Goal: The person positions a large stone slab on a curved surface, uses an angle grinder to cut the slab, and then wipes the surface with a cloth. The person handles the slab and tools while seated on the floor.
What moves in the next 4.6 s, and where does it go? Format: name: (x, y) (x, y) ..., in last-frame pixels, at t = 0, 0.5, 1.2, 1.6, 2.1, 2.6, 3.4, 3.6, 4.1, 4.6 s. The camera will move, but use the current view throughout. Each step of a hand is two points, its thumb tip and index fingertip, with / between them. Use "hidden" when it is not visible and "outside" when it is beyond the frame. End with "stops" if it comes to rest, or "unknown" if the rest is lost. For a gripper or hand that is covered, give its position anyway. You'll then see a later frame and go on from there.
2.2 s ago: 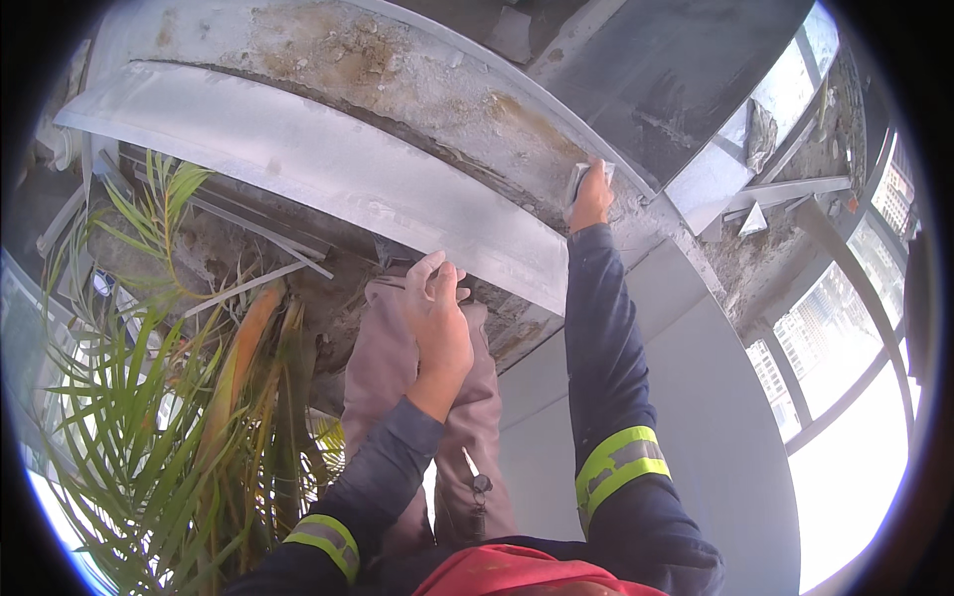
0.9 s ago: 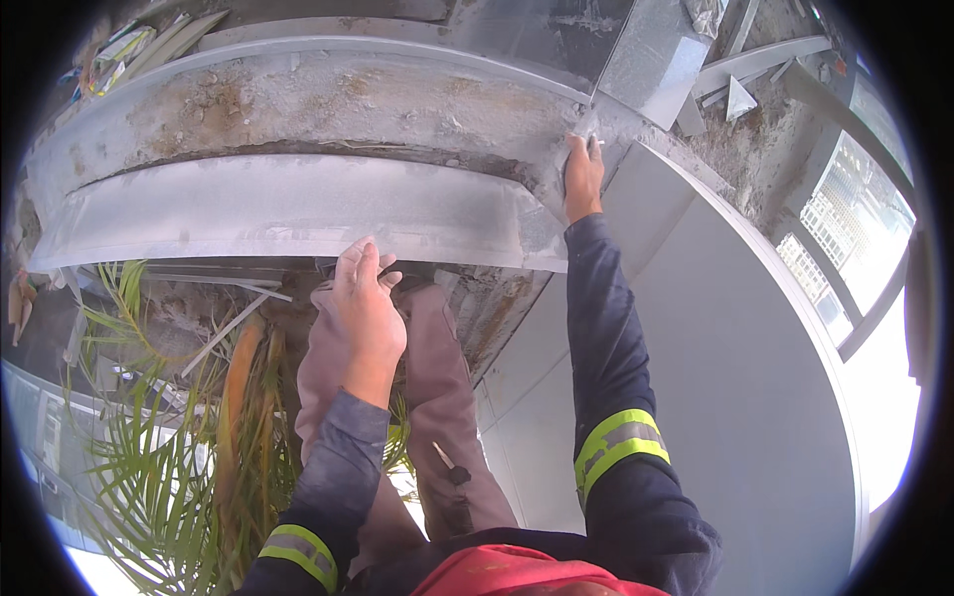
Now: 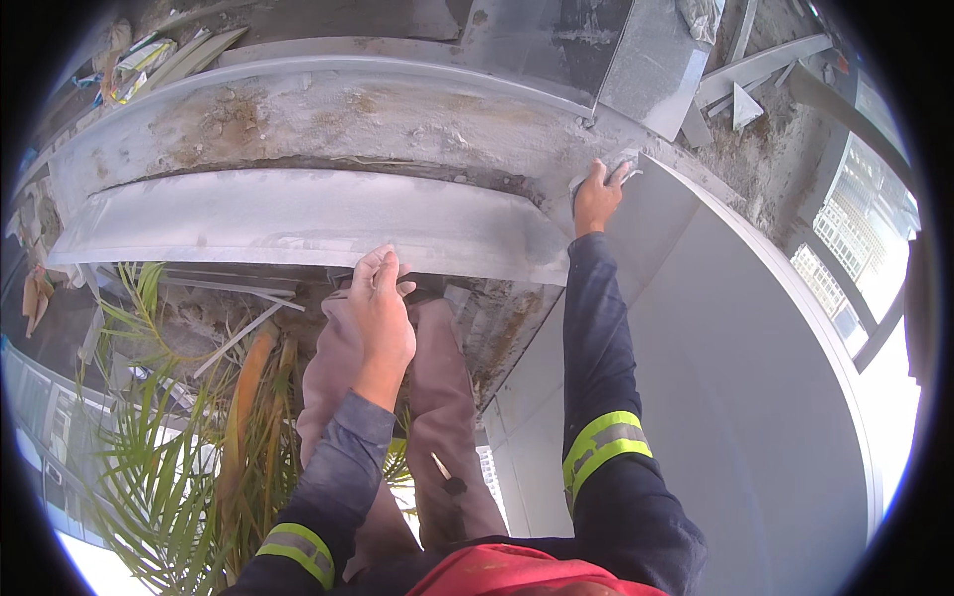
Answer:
small flat grey scraper piece: (611, 168) (521, 173) (632, 152) (629, 149) (589, 188) (600, 184) (616, 172) (600, 146) (617, 166) (606, 145)
left hand: (385, 257)/(388, 251) (382, 256)/(386, 251) (379, 254)/(383, 249) (381, 256)/(387, 251) (383, 260)/(392, 254) (381, 256)/(388, 253) (404, 265)/(411, 260) (400, 263)/(404, 259) stops
right hand: (577, 165)/(605, 160) (510, 176)/(532, 164) (624, 155)/(634, 154) (614, 164)/(642, 142) (584, 205)/(604, 181) (596, 195)/(613, 182) (598, 180)/(630, 172) (583, 173)/(618, 152) (598, 175)/(629, 167) (581, 168)/(618, 153)

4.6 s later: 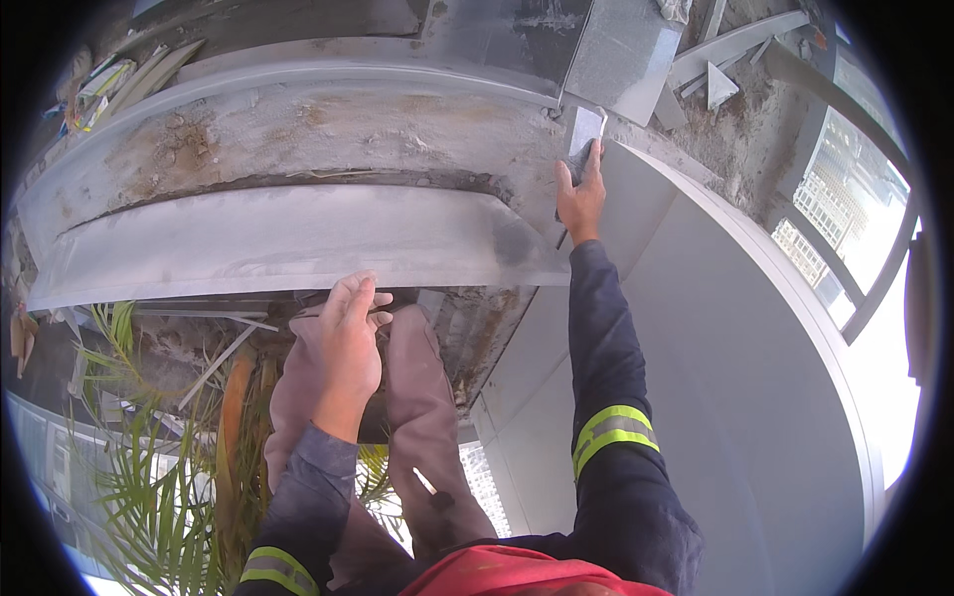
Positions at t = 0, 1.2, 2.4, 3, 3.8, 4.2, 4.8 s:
small flat grey scraper piece: (584, 140) (540, 193) (209, 144) (275, 131) (273, 136) (140, 210) (223, 188)
left hand: (363, 284)/(372, 278) (373, 266)/(387, 262) (136, 327)/(147, 312) (145, 315)/(155, 300) (138, 320)/(147, 306) (155, 318)/(163, 306) (160, 318)/(174, 300)
right hand: (558, 165)/(598, 148) (549, 161)/(535, 161) (193, 110)/(207, 121) (260, 89)/(265, 112) (256, 103)/(259, 119) (118, 196)/(144, 205) (218, 154)/(218, 171)

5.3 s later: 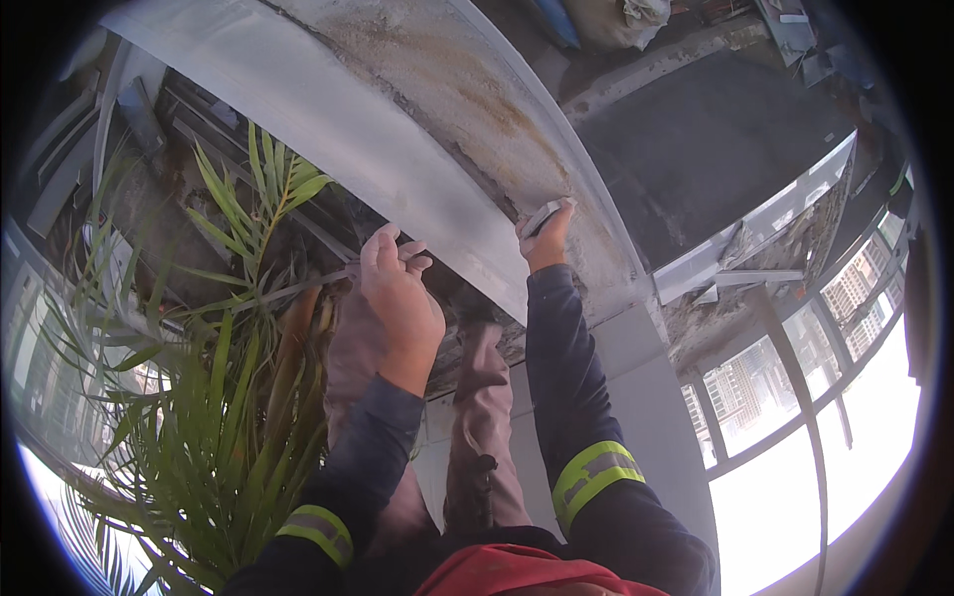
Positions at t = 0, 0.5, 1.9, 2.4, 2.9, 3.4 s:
small flat grey scraper piece: (541, 218) (537, 213) (321, 23) (458, 58) (449, 70) (445, 89)
left hand: (380, 238)/(390, 223) (373, 237)/(385, 223) (305, 213)/(327, 196) (303, 198)/(318, 186) (188, 231)/(182, 234) (161, 92)/(188, 84)
right hand: (562, 194)/(543, 193) (551, 192)/(540, 192) outside/(320, 2) (458, 27)/(448, 48) (421, 37)/(434, 44) (450, 56)/(447, 73)

